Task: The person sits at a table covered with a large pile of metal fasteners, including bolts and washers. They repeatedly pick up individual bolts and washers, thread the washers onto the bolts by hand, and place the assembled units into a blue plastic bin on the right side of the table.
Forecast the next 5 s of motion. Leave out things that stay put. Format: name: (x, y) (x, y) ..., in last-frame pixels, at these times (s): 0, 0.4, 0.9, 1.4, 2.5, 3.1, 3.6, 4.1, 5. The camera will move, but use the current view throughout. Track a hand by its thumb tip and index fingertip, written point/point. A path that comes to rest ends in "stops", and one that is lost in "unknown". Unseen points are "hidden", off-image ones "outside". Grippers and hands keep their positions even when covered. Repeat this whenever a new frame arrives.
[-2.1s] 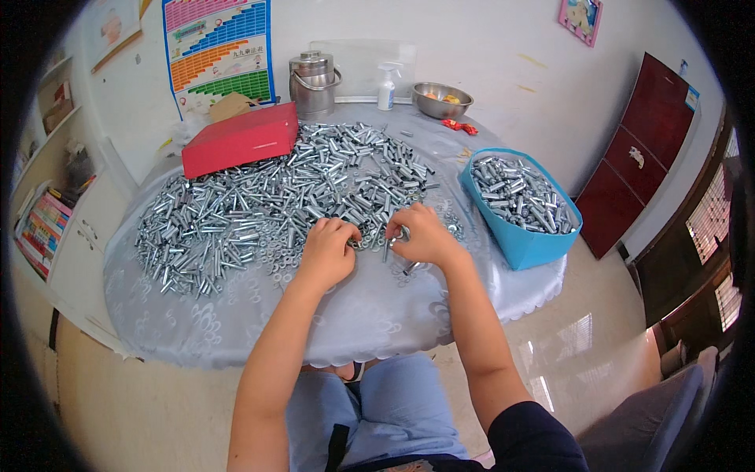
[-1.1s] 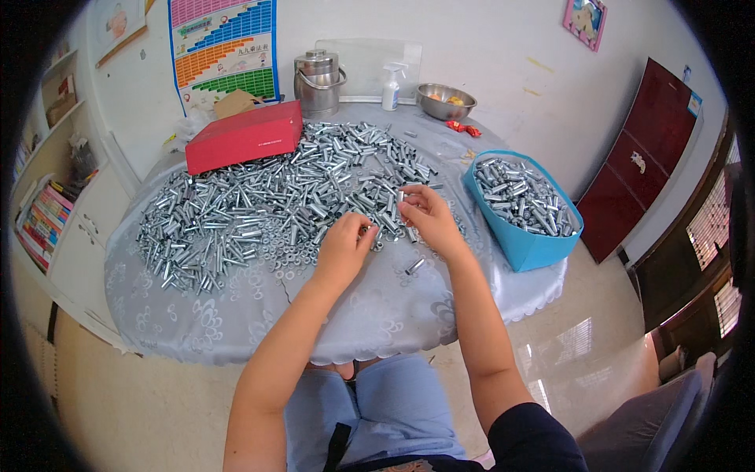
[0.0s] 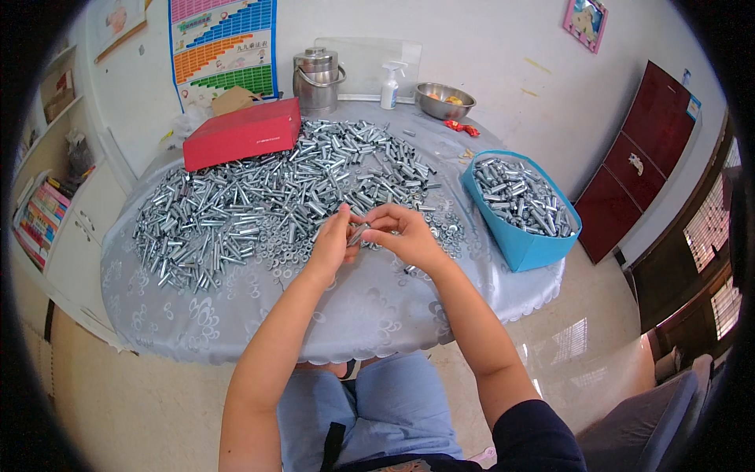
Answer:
small metal washer: hidden hidden hidden (418, 216) (391, 214) (370, 222) (368, 222) (365, 225) hidden
left hand: (346, 206)/(362, 223) (342, 204)/(367, 226) (363, 213)/(372, 228) (356, 213)/(364, 225) (362, 225)/(356, 235) (361, 221)/(353, 233) (359, 219)/(351, 234) (360, 212)/(356, 230) (362, 212)/(360, 224)
right hand: (367, 235)/(367, 221) (361, 244)/(358, 231) (372, 229)/(371, 222) (421, 217)/(421, 211) (395, 217)/(398, 211) (378, 222)/(374, 220) (375, 219)/(371, 222) (370, 226)/(369, 222) (424, 277)/(432, 273)

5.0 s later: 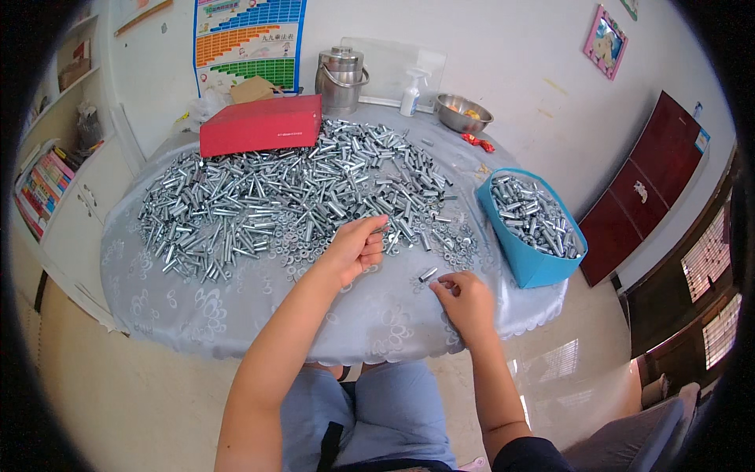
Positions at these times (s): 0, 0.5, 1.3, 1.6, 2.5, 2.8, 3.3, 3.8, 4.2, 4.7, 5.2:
silver sleeve bolt: (379, 230) (388, 235) (394, 247) (396, 245) (370, 224) (388, 234) (388, 240) (390, 249) stops
left hand: (385, 218)/(381, 229) (391, 222)/(379, 235) (400, 235)/(390, 245) (399, 233)/(397, 241) (371, 214)/(371, 225) (389, 228)/(388, 237) (387, 231)/(384, 240) (386, 225)/(379, 252) (387, 227)/(373, 250) stops
right hand: (437, 286)/(445, 283) (428, 276)/(433, 273) (407, 240)/(402, 238) (404, 238)/(401, 234) (398, 248)/(400, 239) (398, 242)/(397, 230) (397, 242)/(397, 233) (400, 245)/(401, 248) (395, 248)/(397, 267) (395, 251)/(393, 253) (394, 248)/(392, 258)

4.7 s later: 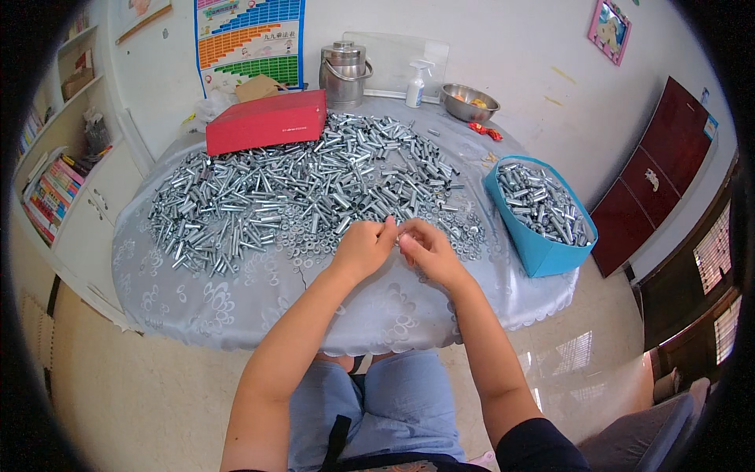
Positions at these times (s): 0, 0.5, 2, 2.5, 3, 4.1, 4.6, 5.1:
silver sleeve bolt: (428, 266) (428, 266) (428, 266) (428, 266) (428, 266) (428, 266) (439, 260) (427, 239)
left hand: (394, 221)/(380, 243) (392, 220)/(377, 244) (394, 225)/(381, 247) (397, 224)/(385, 242) (400, 227)/(394, 232) (400, 225)/(384, 229) (432, 275)/(420, 262) (424, 247)/(419, 238)
right hand: (399, 240)/(397, 242) (398, 238)/(397, 248) (399, 242)/(400, 253) (405, 233)/(415, 262) (420, 223)/(414, 245) (446, 189)/(451, 189) (447, 223)/(449, 219) (440, 219)/(444, 218)

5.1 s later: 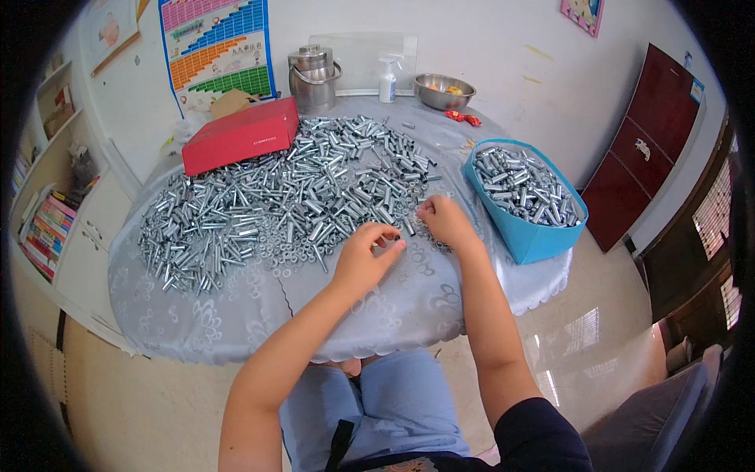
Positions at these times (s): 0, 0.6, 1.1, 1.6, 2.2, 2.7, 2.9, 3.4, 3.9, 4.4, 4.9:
silver sleeve bolt: (389, 240) (376, 230) (383, 219) (377, 229) (359, 228) stops
small metal washer: hidden hidden hidden hidden hidden (432, 225) (429, 216) (418, 201) (384, 220) (375, 220) (374, 219)
left hand: (401, 245)/(395, 237) (372, 224)/(373, 224) (381, 228)/(381, 224) (376, 221)/(378, 208) (352, 207)/(354, 211) (353, 209)/(354, 213) (353, 209)/(355, 214) (357, 212)/(357, 219) stops
right hand: (419, 214)/(424, 212) (410, 186)/(407, 185) (393, 200)/(389, 194) (392, 202)/(387, 204) (420, 214)/(421, 206) (436, 227)/(436, 219) (432, 221)/(434, 217) (421, 205)/(422, 203) (388, 221)/(386, 217) (381, 220)/(380, 217) (380, 220)/(379, 218)

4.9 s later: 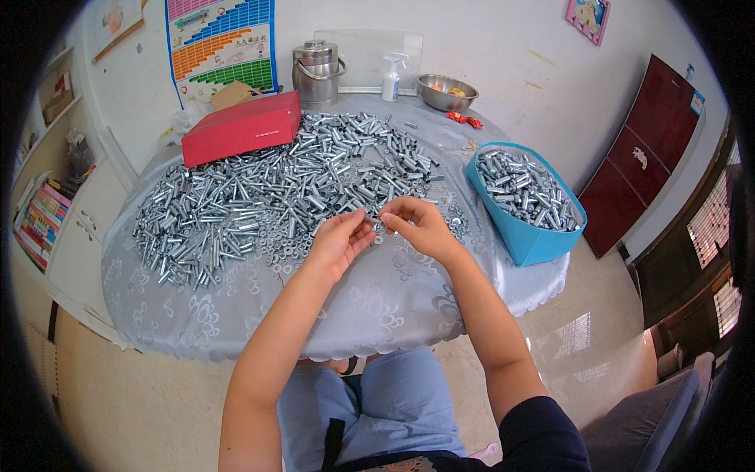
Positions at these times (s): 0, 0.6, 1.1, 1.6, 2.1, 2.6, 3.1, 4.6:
small metal washer: hidden hidden hidden hidden (420, 228) (405, 211) (386, 221) hidden
left hand: (360, 211)/(364, 218) (359, 212)/(365, 219) (366, 202)/(366, 233) (351, 196)/(349, 239) (343, 194)/(342, 235) (357, 201)/(345, 237) (368, 212)/(351, 240) (361, 210)/(346, 238)
right hand: (385, 218)/(383, 216) (384, 224)/(384, 215) (391, 214)/(393, 220) (418, 203)/(421, 197) (426, 236)/(424, 225) (406, 215)/(408, 211) (390, 221)/(391, 217) (438, 238)/(436, 228)

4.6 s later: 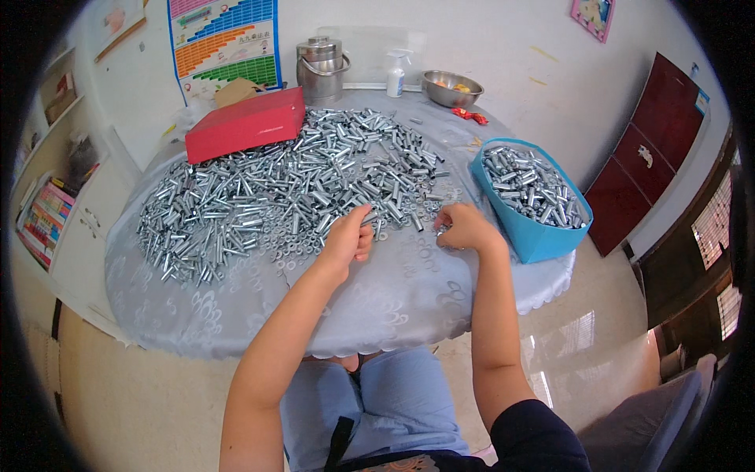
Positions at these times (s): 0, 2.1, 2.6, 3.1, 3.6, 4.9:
silver sleeve bolt: (369, 218) (373, 218) (381, 218) (357, 206) (329, 191) (361, 209)
small metal nut: (440, 231) (383, 216) (394, 217) (353, 264) (334, 257) (373, 206)
left hand: (367, 205)/(351, 234) (367, 207)/(358, 232) (365, 209)/(368, 236) (349, 198)/(347, 223) (323, 185)/(320, 211) (350, 197)/(343, 224)
right hand: (444, 234)/(442, 225) (385, 220)/(385, 220) (388, 215)/(392, 222) (384, 244)/(391, 232) (342, 270)/(336, 250) (376, 214)/(374, 200)

